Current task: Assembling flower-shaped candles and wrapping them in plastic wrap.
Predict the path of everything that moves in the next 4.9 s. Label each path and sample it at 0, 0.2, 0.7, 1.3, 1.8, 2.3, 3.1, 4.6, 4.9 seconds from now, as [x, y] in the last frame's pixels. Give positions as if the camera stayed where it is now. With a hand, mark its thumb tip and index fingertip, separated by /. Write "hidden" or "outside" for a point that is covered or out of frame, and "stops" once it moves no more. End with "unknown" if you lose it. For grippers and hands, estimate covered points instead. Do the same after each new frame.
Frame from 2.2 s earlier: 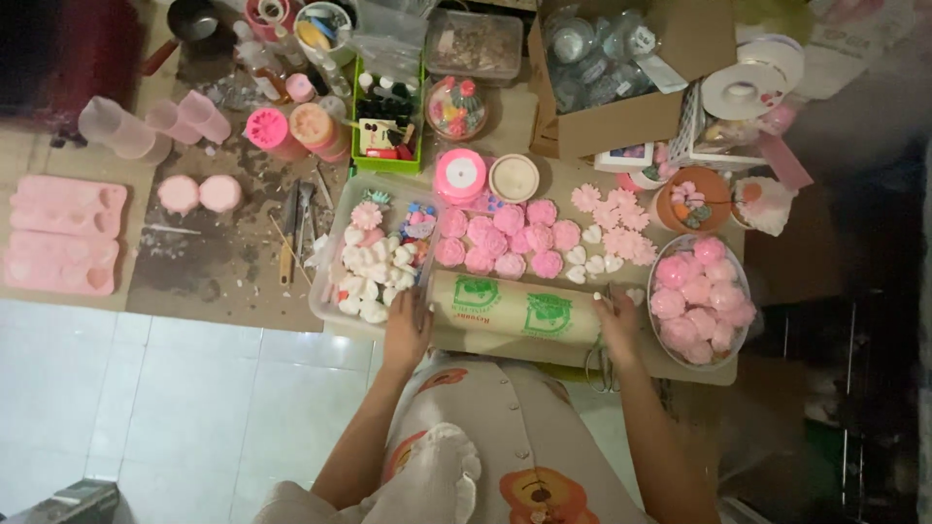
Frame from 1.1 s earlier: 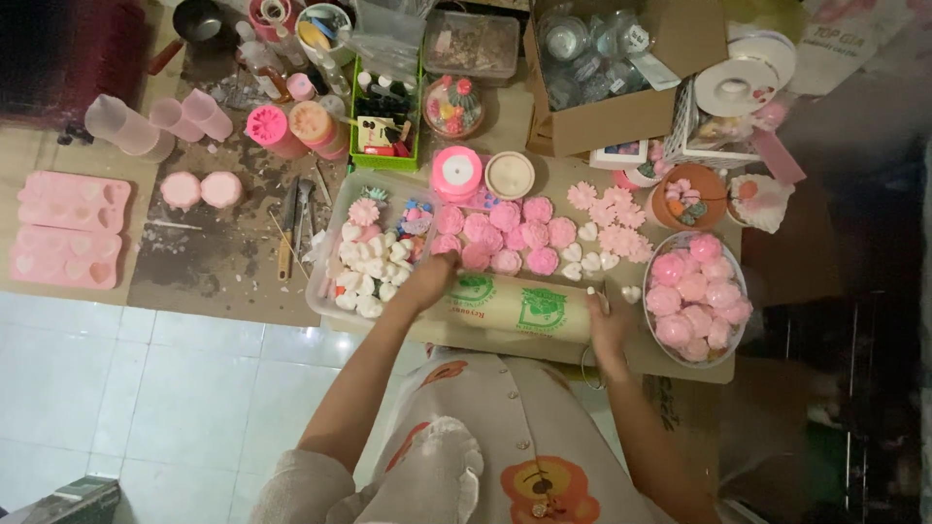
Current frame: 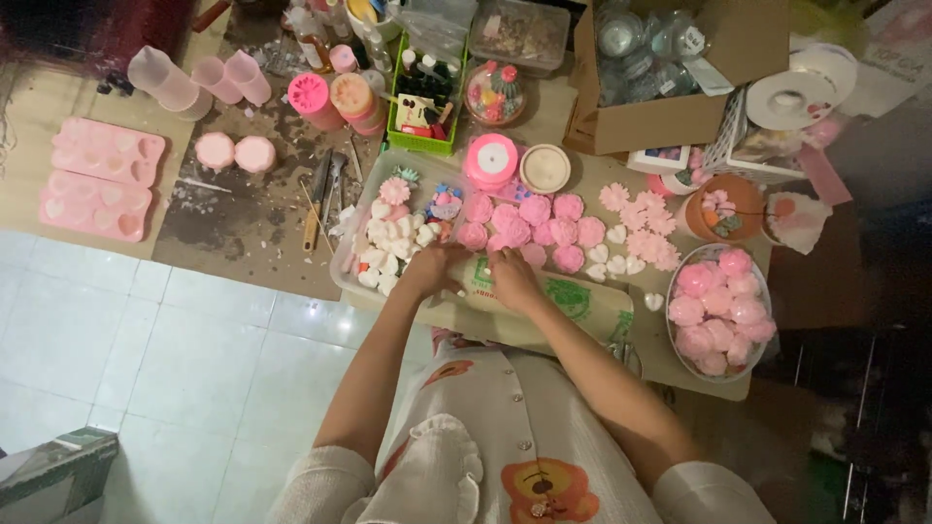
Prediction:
roll of plastic wrap: [542, 300] [539, 299] [540, 299] [538, 296] [538, 299] [539, 296] [511, 328] [527, 318] [519, 310]
white heart-shaped candle: [654, 301] [654, 301] [654, 301] [654, 301] [654, 301] [654, 301] [654, 301] [558, 250] [505, 244]
left hand: [457, 294]/[470, 253] [455, 295]/[470, 254] [462, 287]/[465, 247] [461, 279]/[465, 260] [458, 278]/[461, 274] [451, 292]/[458, 287] [462, 279]/[467, 279] [469, 260]/[474, 257] [482, 250]/[488, 249]
right hand: [499, 279]/[494, 265] [497, 269]/[495, 262] [489, 278]/[491, 262] [476, 272]/[473, 263] [494, 284]/[490, 277] [514, 294]/[512, 280] [605, 329]/[604, 337] [566, 254]/[561, 247] [515, 248]/[510, 240]

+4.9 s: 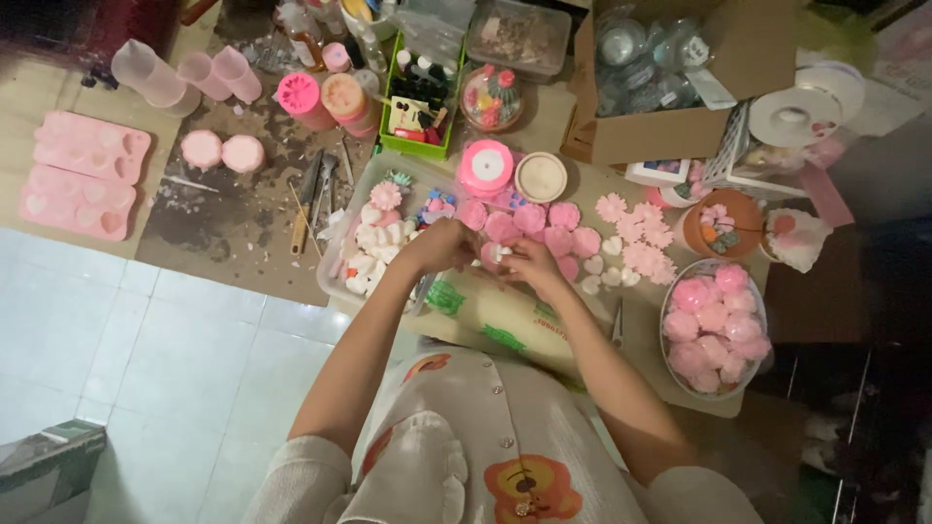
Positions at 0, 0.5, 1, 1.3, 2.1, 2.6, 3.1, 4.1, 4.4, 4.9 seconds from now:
roll of plastic wrap: [504, 320] [504, 327] [505, 324] [513, 329] [526, 333] stops
metal scissors: [616, 338] [616, 338] [616, 338] [616, 338] [616, 338] [625, 361] [633, 426] [555, 338] [540, 328] [523, 320]
white heart-shaped candle: [492, 253] [473, 275] [481, 280] [484, 283] [487, 282] [487, 290] [491, 289] [493, 284] stops
left hand: [468, 259]/[474, 258] [469, 262]/[480, 257] [476, 259]/[485, 253] [481, 272]/[486, 256] [483, 293]/[488, 277] [483, 290]/[483, 285] [486, 288]/[486, 282] [487, 285]/[492, 280] [488, 283]/[494, 279] [492, 279]/[497, 274]
right hand: [502, 257]/[498, 249] [493, 265]/[477, 267] [482, 295]/[478, 271] [480, 293]/[479, 270] [493, 295]/[492, 280] [628, 391]/[643, 391] [611, 429]/[630, 440] [566, 348]/[540, 370] [551, 368]/[573, 325] [526, 359]/[549, 324]

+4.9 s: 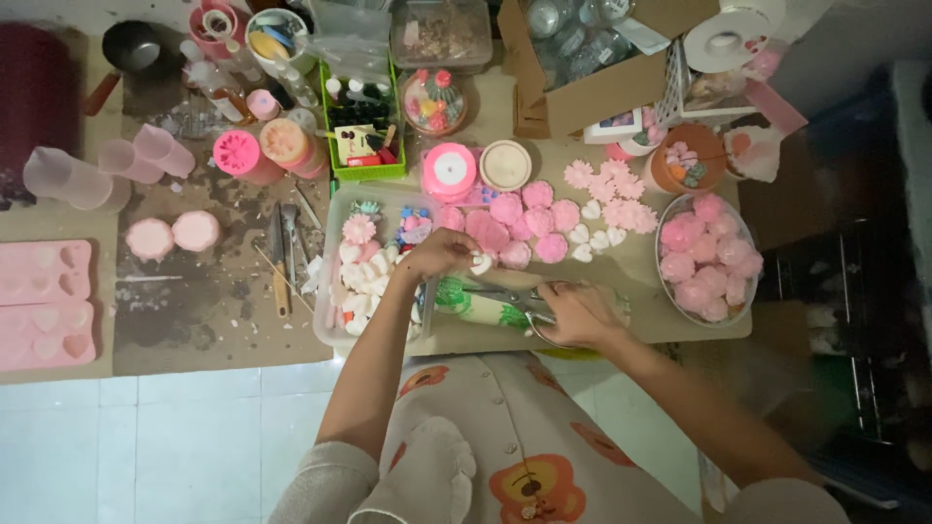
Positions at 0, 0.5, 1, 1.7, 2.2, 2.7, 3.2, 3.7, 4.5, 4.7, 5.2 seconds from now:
metal scissors: [523, 303] [514, 294] [686, 333] [828, 386] stops
white heart-shaped candle: [481, 263] [476, 265] [507, 214] [648, 205] [652, 216] [677, 251] [683, 274] [682, 306] [688, 285] [675, 287] [652, 261]
left hand: [476, 264]/[479, 258] [472, 266]/[474, 259] [494, 221]/[496, 210] [626, 205]/[635, 196] [633, 218]/[641, 201] [664, 252]/[677, 225] [672, 266]/[675, 244] [681, 300]/[693, 275] [678, 313]/[670, 256] [672, 307]/[659, 260] [657, 278]/[648, 251]
right hand: [532, 332]/[544, 292] [512, 329]/[523, 286] [636, 329]/[650, 339] [638, 268]/[643, 275] [688, 227]/[676, 226] [799, 313]/[690, 210] [692, 279]/[691, 270] [673, 298]/[716, 275] [726, 300]/[724, 288] [733, 296]/[723, 289] [653, 259]/[636, 237]

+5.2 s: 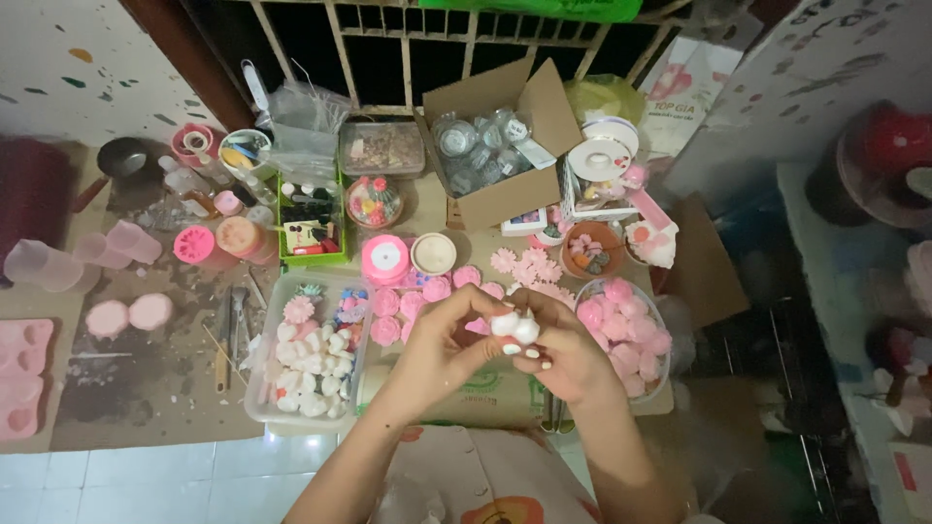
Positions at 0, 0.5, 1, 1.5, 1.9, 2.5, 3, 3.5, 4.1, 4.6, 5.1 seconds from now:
white heart-shaped candle: [515, 327] [525, 352] [525, 333] [521, 320] [518, 323] [509, 333] [512, 351] [516, 309] [510, 303] [488, 304] [481, 291]
left hand: [509, 339]/[501, 318] [520, 364]/[525, 340] [513, 349]/[518, 263] [520, 336]/[515, 309] [514, 333]/[514, 307] [508, 336]/[516, 321] [507, 357]/[521, 343] [506, 314]/[517, 302] [497, 309]/[506, 294] [475, 304]/[483, 281] [469, 303]/[461, 279]
right hand: [524, 327]/[512, 309] [530, 343]/[525, 316] [543, 344]/[542, 328] [543, 333]/[553, 312] [545, 321]/[549, 314] [526, 322]/[519, 306] [520, 320]/[501, 329] [519, 335]/[510, 322] [514, 327]/[521, 285] [497, 328]/[489, 281] [508, 296]/[500, 285]

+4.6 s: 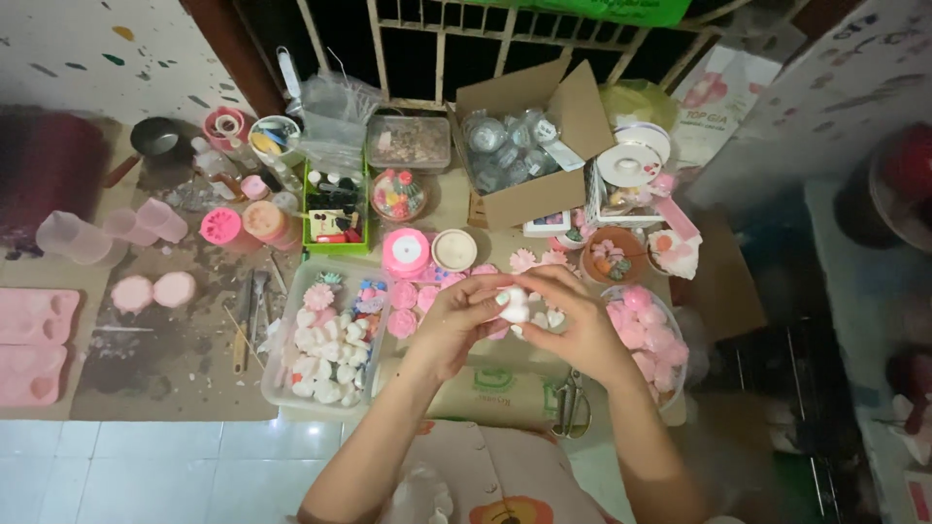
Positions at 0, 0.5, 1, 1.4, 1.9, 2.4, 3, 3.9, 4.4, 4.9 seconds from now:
roll of plastic wrap: [476, 394] [476, 394] [476, 394] [476, 394] [478, 386] [475, 376] [477, 384] [472, 380] [478, 375] [475, 382]
white heart-shaped candle: [513, 304] [504, 290] [469, 302] [346, 349] hidden hidden hidden hidden hidden hidden
left hand: [499, 303]/[507, 281] [493, 302]/[486, 277] [465, 310]/[451, 297] [347, 355]/[330, 348] [320, 361]/[302, 337] [463, 395]/[456, 349] [462, 418]/[465, 361] [487, 361]/[492, 358] [485, 374]/[491, 370] [468, 400]/[486, 358]
right hand: [521, 329]/[516, 280] [531, 297]/[524, 286] [491, 310]/[487, 304] [528, 335]/[533, 328] [554, 378]/[554, 379] [550, 372]/[553, 362] [543, 355]/[542, 354] [550, 354]/[547, 351] [559, 379]/[556, 376] [557, 374]/[555, 375]

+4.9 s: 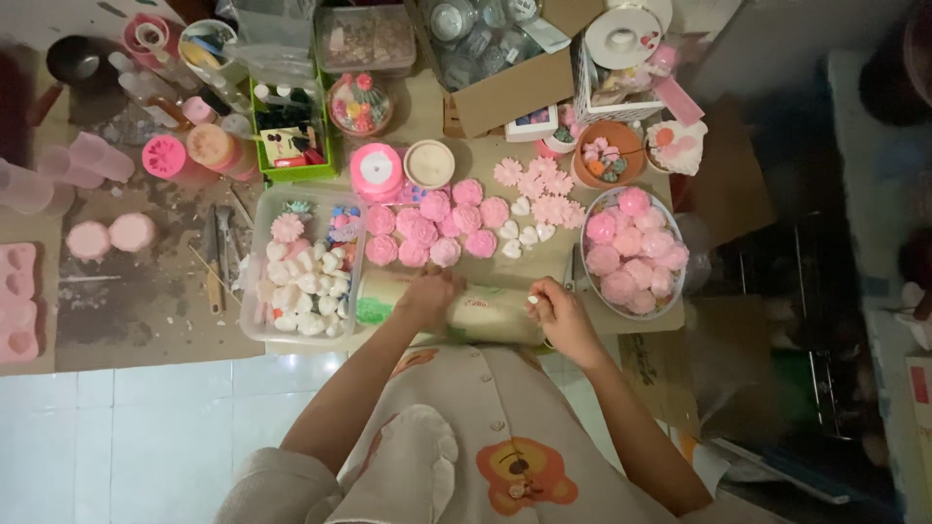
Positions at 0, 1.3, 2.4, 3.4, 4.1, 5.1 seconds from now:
roll of plastic wrap: [451, 310] [426, 281] [451, 311] [461, 327] [461, 319] [469, 316]
pink flower-shaped candle: [466, 218] [458, 206] [510, 242] [490, 277] stops
left hand: [447, 328]/[463, 284] [503, 285]/[502, 281] [507, 275]/[511, 269] [508, 259]/[509, 250] [494, 250]/[494, 246] [495, 291]/[499, 265]
right hand: [535, 297]/[533, 297] [464, 221]/[452, 185] [520, 229]/[510, 229] [515, 261]/[492, 263] [501, 294]/[498, 257] [497, 299]/[497, 290]

